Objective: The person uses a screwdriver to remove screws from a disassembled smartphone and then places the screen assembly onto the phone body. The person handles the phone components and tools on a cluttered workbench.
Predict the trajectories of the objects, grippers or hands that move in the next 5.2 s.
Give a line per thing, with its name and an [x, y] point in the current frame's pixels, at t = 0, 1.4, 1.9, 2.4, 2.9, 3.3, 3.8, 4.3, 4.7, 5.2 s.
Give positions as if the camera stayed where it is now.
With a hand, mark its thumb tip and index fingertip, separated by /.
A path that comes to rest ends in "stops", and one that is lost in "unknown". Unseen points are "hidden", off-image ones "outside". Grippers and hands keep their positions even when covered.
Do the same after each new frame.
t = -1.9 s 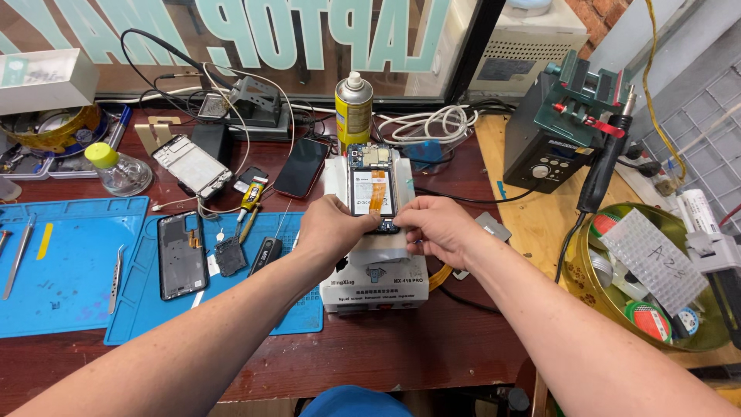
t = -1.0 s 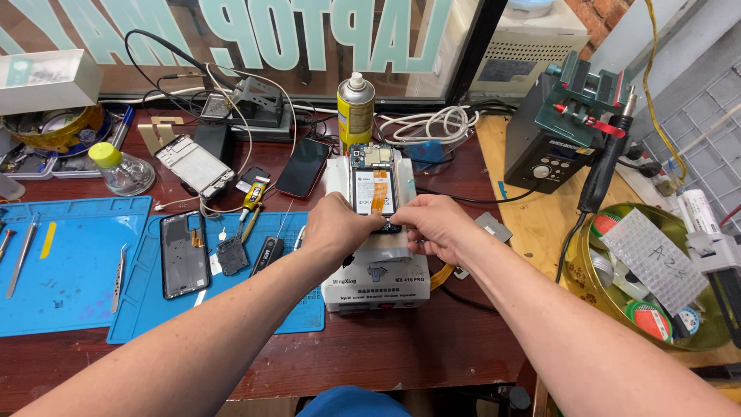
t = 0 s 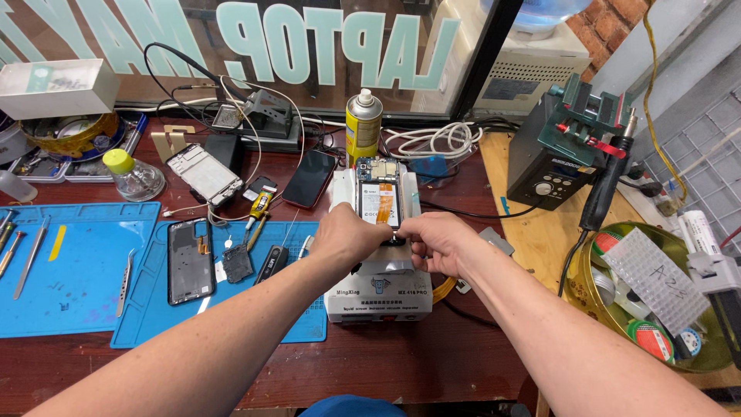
black plastic speaker cover: hidden [331, 233] [351, 249] [357, 254] [362, 258] [407, 223] [376, 234] stops
left hand: [392, 235]/[354, 230] [334, 218]/[334, 215] [346, 236]/[356, 229] [363, 262]/[377, 242] [367, 244]/[382, 241] [368, 243]/[380, 242] [361, 275]/[378, 240] [362, 273]/[379, 239] [360, 277]/[380, 241] [373, 236]/[355, 219]
right hand: [398, 233]/[404, 231] [396, 232]/[405, 231] [392, 236]/[403, 233] [391, 235]/[403, 234] [376, 269]/[373, 261] [426, 237]/[425, 231] [398, 242]/[392, 229] stops

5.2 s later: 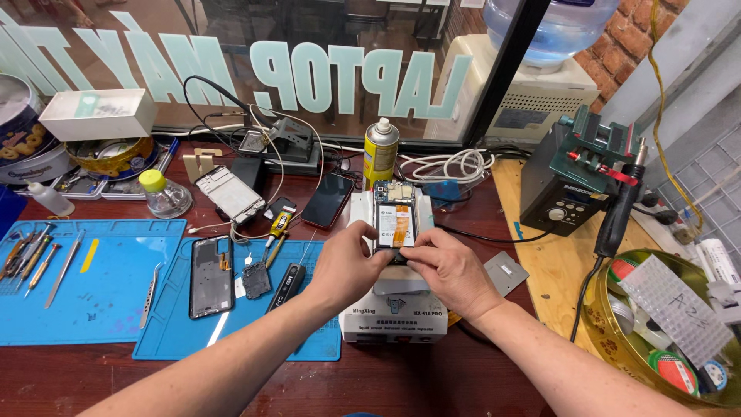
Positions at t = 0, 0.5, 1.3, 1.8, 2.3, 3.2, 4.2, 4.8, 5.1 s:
black plastic speaker cover: [394, 255] [395, 254] [397, 257] [400, 258] [404, 257] [409, 255] [395, 256] [396, 257] [401, 251]
left hand: [390, 256]/[372, 240] [390, 260]/[378, 249] [383, 252]/[375, 254] [392, 255]/[369, 250] [397, 255]/[379, 255] [404, 255]/[380, 250] [383, 253]/[369, 245] [382, 258]/[367, 256] [377, 256]/[368, 254]
right hand: [410, 262]/[404, 251] [412, 262]/[406, 250] [413, 256]/[417, 252] [419, 248]/[419, 246] [416, 255]/[423, 257] stops

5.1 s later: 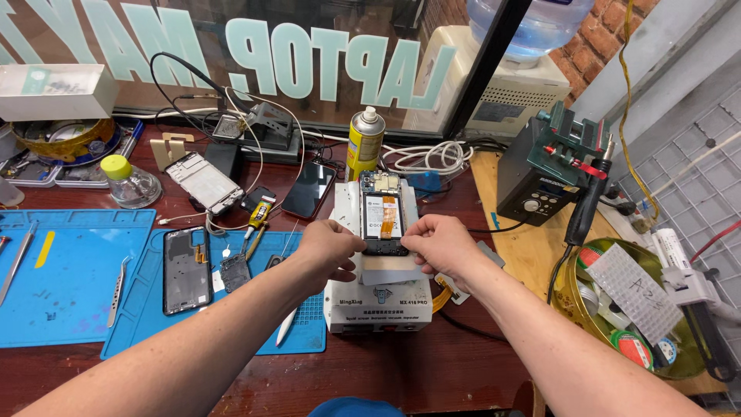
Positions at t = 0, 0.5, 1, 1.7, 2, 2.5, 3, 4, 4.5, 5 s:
brass precision screwdriver: [255, 242] [255, 242] [255, 242] [255, 242] [255, 242] [255, 242] [255, 242] [255, 242] [304, 206] [362, 163]
yellow screwdriver with green cap: outside outside outside outside outside [26, 183] [66, 196] [46, 260] stops
gold screwdriver with red cap: outside outside outside outside [2, 244] [19, 178] [57, 195] [68, 274] stops
left hand: [364, 245]/[354, 243] [331, 222]/[337, 233] [215, 232]/[219, 233] [3, 275]/outside [6, 272]/[1, 263] [64, 201]/[53, 191] [84, 224]/[76, 213] [209, 253]/[208, 251] [234, 240]/[223, 241] [340, 174]/[339, 179]
right hand: [403, 241]/[407, 243] [338, 209]/[338, 214] [211, 230]/[213, 224] [129, 209]/[133, 211] [125, 216]/[132, 219] [35, 194]/[39, 177] [67, 212]/[77, 186] [246, 233]/[248, 232] [312, 207]/[305, 205] [338, 154]/[337, 159]

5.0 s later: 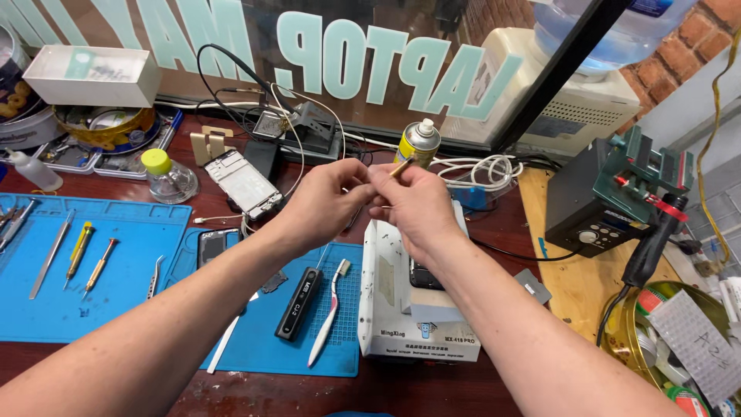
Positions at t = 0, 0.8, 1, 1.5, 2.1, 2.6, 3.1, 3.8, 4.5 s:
brass precision screwdriver: [394, 174] [486, 197] [494, 198] [473, 192] [463, 185] [464, 191] [448, 215] [445, 227] [432, 222]
left hand: [374, 189]/[371, 193] [379, 203]/[380, 200] [379, 197]/[377, 196] [402, 207]/[400, 200] [423, 216]/[425, 215] [427, 226]/[427, 226] [405, 273]/[451, 222] [411, 275]/[443, 237] [432, 278]/[419, 277]
right hand: [374, 168]/[370, 171] [496, 175]/[480, 191] [508, 180]/[492, 192] [482, 193]/[505, 168] [484, 190]/[518, 155] [477, 202]/[514, 156] [456, 238]/[475, 188] [449, 249]/[469, 205] [447, 244]/[450, 226]

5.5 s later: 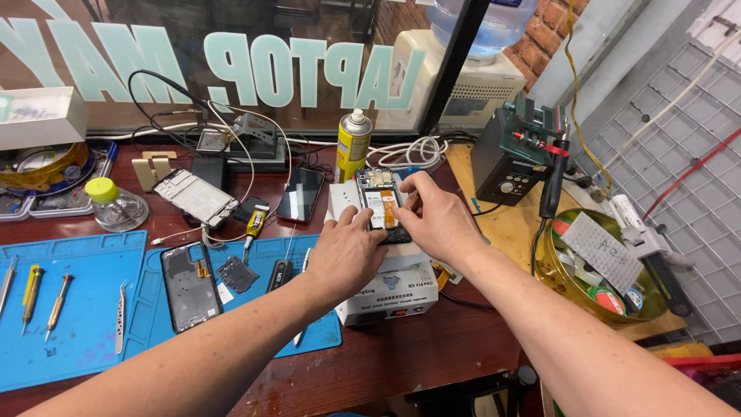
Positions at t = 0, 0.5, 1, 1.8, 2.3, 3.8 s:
brass precision screwdriver: [410, 203] [410, 200] [420, 191] [419, 188] [426, 189] [420, 165]
left hand: [383, 251]/[381, 241] [377, 242]/[379, 230] [336, 196]/[336, 189] [344, 196]/[339, 192] [339, 195]/[337, 194] [360, 182]/[366, 178]
right hand: [397, 210]/[407, 190] [397, 207]/[403, 186] [409, 202]/[412, 175] [412, 187]/[420, 168] [419, 188]/[429, 168] [419, 161]/[427, 137]

